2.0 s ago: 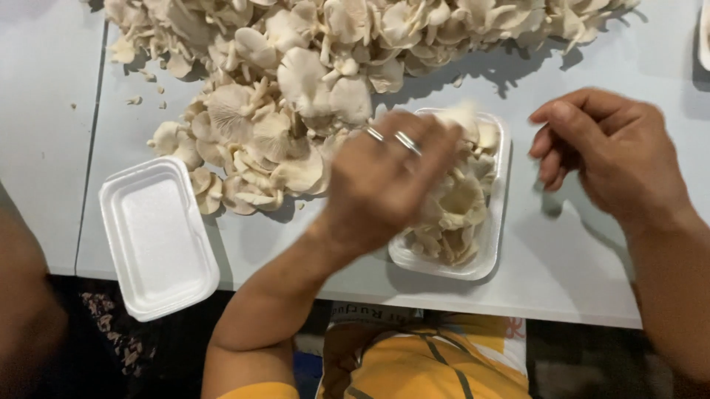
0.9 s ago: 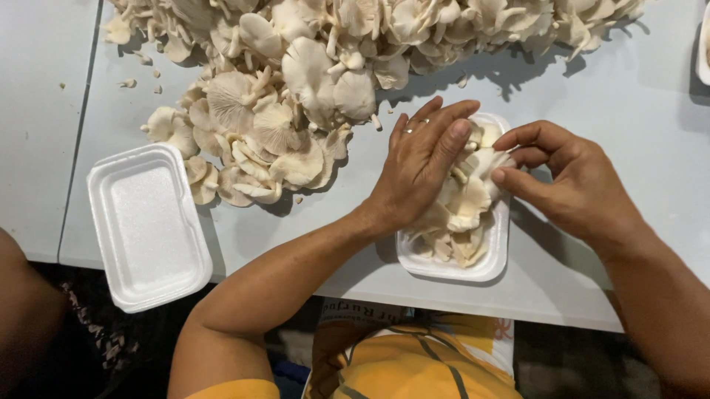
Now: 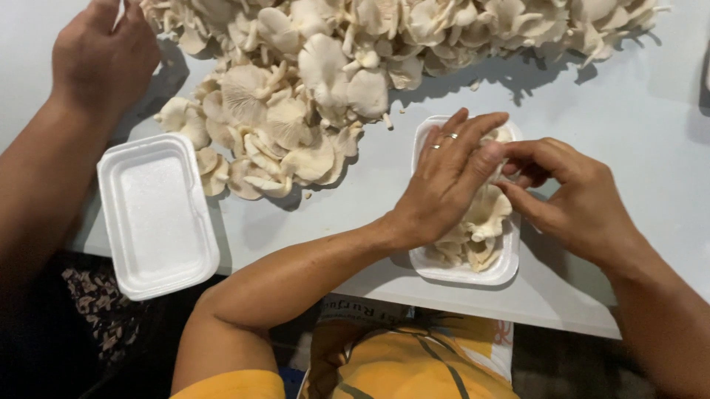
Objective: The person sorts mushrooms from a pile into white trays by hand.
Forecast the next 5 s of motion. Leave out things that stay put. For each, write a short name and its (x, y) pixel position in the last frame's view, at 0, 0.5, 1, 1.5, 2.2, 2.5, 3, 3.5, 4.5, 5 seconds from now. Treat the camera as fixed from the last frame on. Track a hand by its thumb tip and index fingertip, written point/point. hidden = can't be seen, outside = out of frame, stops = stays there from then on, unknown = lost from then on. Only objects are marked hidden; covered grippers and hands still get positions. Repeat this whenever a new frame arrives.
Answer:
round flat oyster mushroom: hidden hidden hidden (385, 107) (530, 115) (489, 127) (438, 124) hidden hidden hidden
left hand: (490, 148)/(505, 118) (501, 159)/(495, 116) (287, 101)/(274, 61) (368, 92)/(373, 64) (457, 98)/(465, 78) (479, 122)/(486, 83) (453, 120)/(454, 108) (506, 170)/(493, 106) (499, 184)/(486, 112) (509, 171)/(503, 99)
right hand: (499, 186)/(497, 150) (505, 176)/(506, 143) (537, 153)/(531, 132) (545, 145)/(545, 127) (549, 131)/(564, 98) (507, 149)/(516, 108) (519, 144)/(518, 121) (515, 164)/(511, 108) (509, 162)/(501, 106) (520, 159)/(501, 101)

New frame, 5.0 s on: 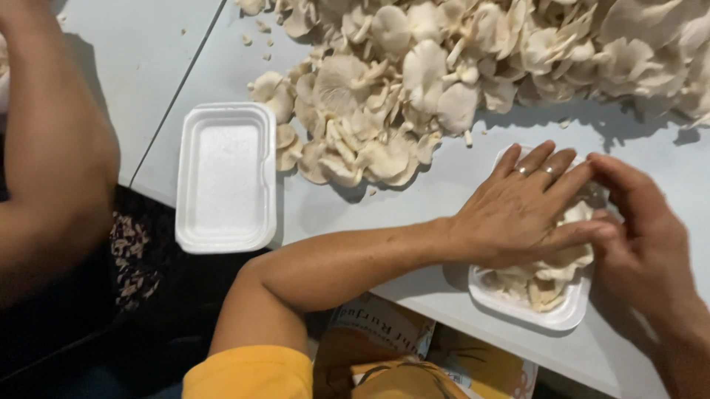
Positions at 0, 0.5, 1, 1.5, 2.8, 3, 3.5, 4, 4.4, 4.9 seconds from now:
small round white oyster mushroom: hidden hidden (430, 7) (664, 168) (674, 167) (663, 173) (649, 176) (638, 190) (640, 173) (643, 178)
left hand: (604, 231)/(601, 159) (406, 26)/outside (431, 16)/(432, 0) (678, 167)/(655, 166) (668, 166)/(674, 135) (665, 171)/(675, 137) (663, 163)/(673, 133) (661, 159)/(670, 130) (666, 153)/(675, 129) (681, 147)/(680, 100)
right hand: (606, 222)/(600, 161) (670, 189)/(665, 155) (675, 166)/(682, 142) outside (681, 163)/(693, 167) (656, 174)/(671, 180) (660, 196)/(648, 176) (652, 204)/(661, 185) (649, 185)/(661, 171) (656, 184)/(668, 176)

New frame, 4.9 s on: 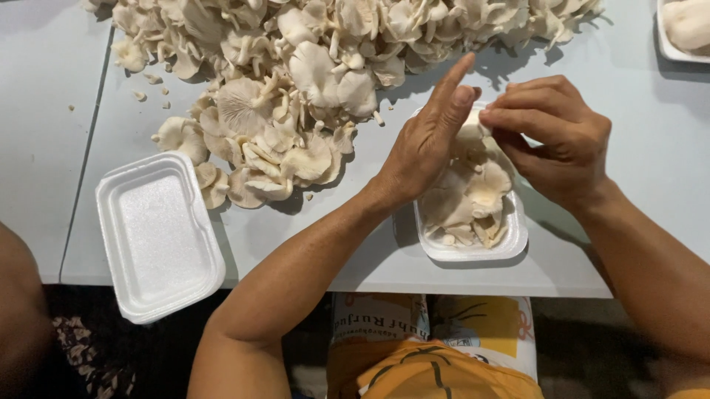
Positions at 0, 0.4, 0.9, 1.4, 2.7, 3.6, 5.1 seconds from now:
empty white foam tray: (160, 236) (160, 236) (160, 236) (160, 236) (160, 236) (160, 236) (116, 223)
left hand: (462, 91)/(471, 52) (457, 87)/(465, 46) (456, 131)/(477, 69) (464, 107)/(480, 94) (499, 118)/(499, 72) (494, 105)/(500, 65) (180, 227)/(163, 214)
right hand: (485, 123)/(486, 114) (479, 118)/(484, 111) (500, 145)/(471, 136) (501, 124)/(489, 111) (525, 147)/(508, 116) (533, 121)/(518, 95) (509, 121)/(499, 102)

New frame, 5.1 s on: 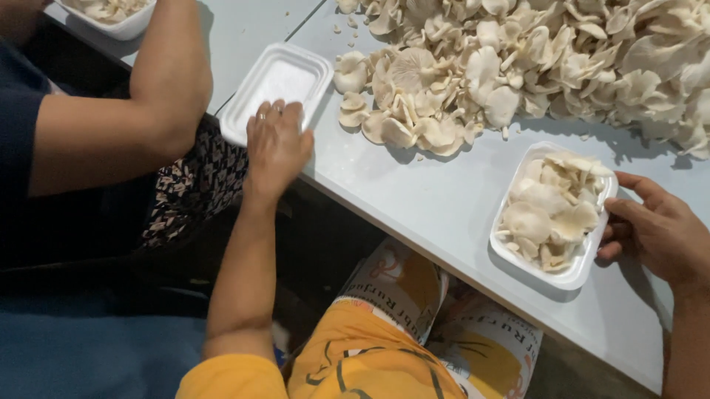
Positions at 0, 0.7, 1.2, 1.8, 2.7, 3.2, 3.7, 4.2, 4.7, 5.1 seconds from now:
empty white foam tray: (277, 96) (308, 104) stops
small stemmed oyster mushroom: hidden hidden (584, 128) outside (629, 220) (619, 221) (624, 228) hidden hidden hidden
small beige mushroom piece: hidden hidden hidden (658, 172) (614, 222) hidden hidden hidden hidden hidden
left hand: (304, 130)/(300, 114) (347, 125)/(350, 122) (578, 141)/(577, 129) (661, 177)/(665, 166) (610, 221)/(623, 209) (604, 209)/(617, 209) (613, 233)/(654, 182) (607, 231)/(643, 197) (623, 219)/(661, 176) (614, 185)/(646, 161)
right hand: (608, 200)/(606, 182) (600, 209)/(597, 188) (675, 197)/(672, 185) outside (638, 215)/(626, 203) (620, 219)/(625, 209) (634, 235)/(622, 217) (620, 240)/(608, 214) (700, 202)/outside outside

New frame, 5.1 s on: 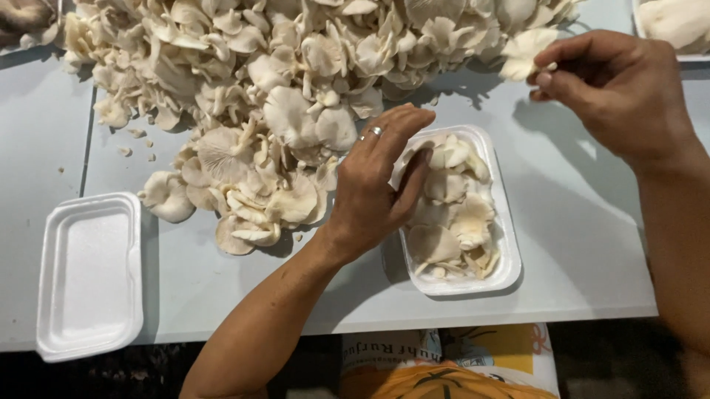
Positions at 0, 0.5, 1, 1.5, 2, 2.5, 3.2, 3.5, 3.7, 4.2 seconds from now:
fan-shaped cream oyster mushroom: (527, 53) (466, 214) (463, 207) (460, 198) stops
tiny thin oyster mushroom: hidden hidden hidden hidden (536, 63) (493, 150) (462, 146) (457, 147) (450, 153) (454, 157)
left hand: (424, 150)/(428, 117) (412, 133)/(425, 107) (445, 202)/(460, 123) (432, 149)/(435, 108) (398, 114)/(411, 98) (403, 126)/(416, 115) (432, 152)/(443, 130) (435, 159)/(438, 129) (424, 149)/(428, 133) (435, 161)/(432, 137)
right hand: (536, 78)/(538, 65) (497, 241)/(485, 221) (463, 257)/(466, 235) (515, 78)/(512, 62) (568, 70)/(544, 67) (509, 147)/(491, 150) (476, 148)/(462, 143) (470, 146)/(470, 139) (458, 155)/(469, 148) (467, 159)/(464, 153)

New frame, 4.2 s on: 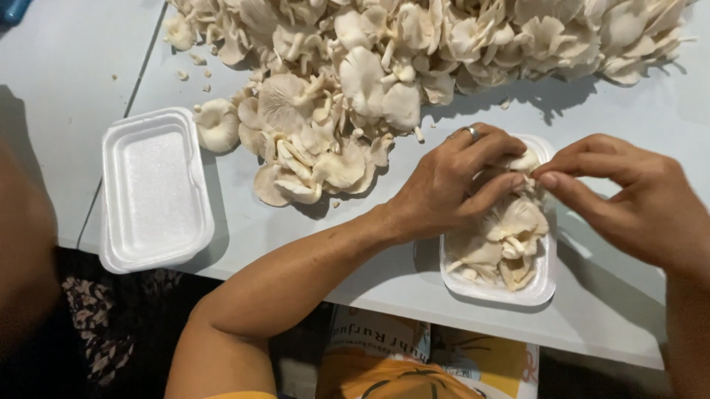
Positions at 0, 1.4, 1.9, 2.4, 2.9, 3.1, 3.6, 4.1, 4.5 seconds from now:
ragged-edged oyster mushroom: hidden hidden (563, 164) (513, 222) (512, 214) (520, 215) (517, 215) (529, 220) (529, 220)
left hand: (518, 176)/(520, 152) (416, 27)/(414, 15) (546, 171)/(548, 158) (518, 123)/(517, 126) (469, 83)/(471, 83) (438, 54)/(434, 59) (394, 148)/(366, 147) (474, 148)/(475, 153) (556, 186)/(528, 191)
right hand: (544, 183)/(539, 177) (568, 177)/(567, 139) (572, 173)/(573, 149) (524, 227)/(514, 203) (534, 219)/(530, 210) (547, 241)/(534, 212) (534, 238)/(529, 225) (599, 169)/(590, 161) (595, 165)/(589, 160)

